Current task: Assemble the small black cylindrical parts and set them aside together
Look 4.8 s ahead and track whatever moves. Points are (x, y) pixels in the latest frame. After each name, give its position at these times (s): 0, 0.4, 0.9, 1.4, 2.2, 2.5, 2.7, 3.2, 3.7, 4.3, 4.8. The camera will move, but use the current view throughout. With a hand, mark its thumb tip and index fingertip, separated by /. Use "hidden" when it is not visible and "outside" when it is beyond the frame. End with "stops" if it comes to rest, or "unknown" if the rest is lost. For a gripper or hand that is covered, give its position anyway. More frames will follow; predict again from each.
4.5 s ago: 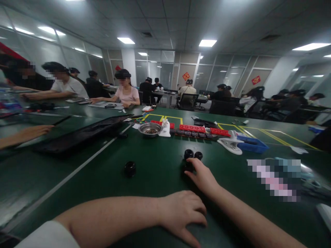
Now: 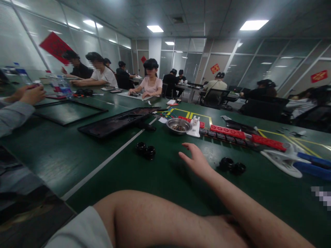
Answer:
black cylindrical part: (226, 165) (225, 166) (223, 168) (229, 199) stops
left hand: outside outside (230, 188)/(220, 170) (228, 215)/(226, 196) (230, 216)/(228, 195) (228, 214)/(227, 195) (227, 213)/(228, 194) (228, 213)/(228, 194) stops
right hand: (178, 153)/(180, 145) (204, 151)/(204, 144) (221, 171)/(220, 162) (233, 207)/(232, 188) (238, 209)/(235, 186) (228, 202)/(232, 190) (237, 208)/(232, 190) (237, 208)/(232, 186) (237, 207)/(235, 185) (237, 210)/(235, 184) (237, 210)/(234, 185)

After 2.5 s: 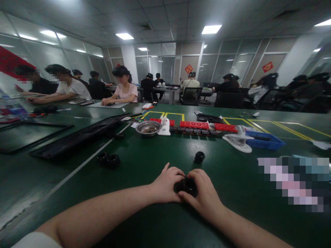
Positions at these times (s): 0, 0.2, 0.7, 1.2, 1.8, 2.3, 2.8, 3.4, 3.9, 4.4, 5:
right hand: (184, 190)/(186, 178) (188, 193)/(183, 178) (189, 193)/(183, 175) (189, 192)/(185, 173) (188, 195)/(184, 173) (188, 195)/(184, 173) (186, 194)/(184, 172) (188, 189)/(187, 173) (191, 192)/(184, 175) (190, 189)/(185, 173) (190, 190)/(185, 171)

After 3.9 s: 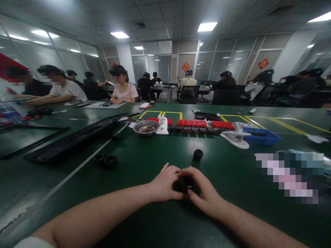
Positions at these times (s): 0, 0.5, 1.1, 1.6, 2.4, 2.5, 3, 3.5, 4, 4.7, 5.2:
right hand: (189, 190)/(182, 173) (188, 187)/(184, 172) (189, 189)/(184, 169) (189, 188)/(184, 169) (189, 187)/(184, 172) (189, 189)/(184, 170) (190, 189)/(183, 171) (188, 189)/(184, 169) (189, 190)/(184, 170) (187, 184)/(187, 168) (187, 185)/(187, 169)

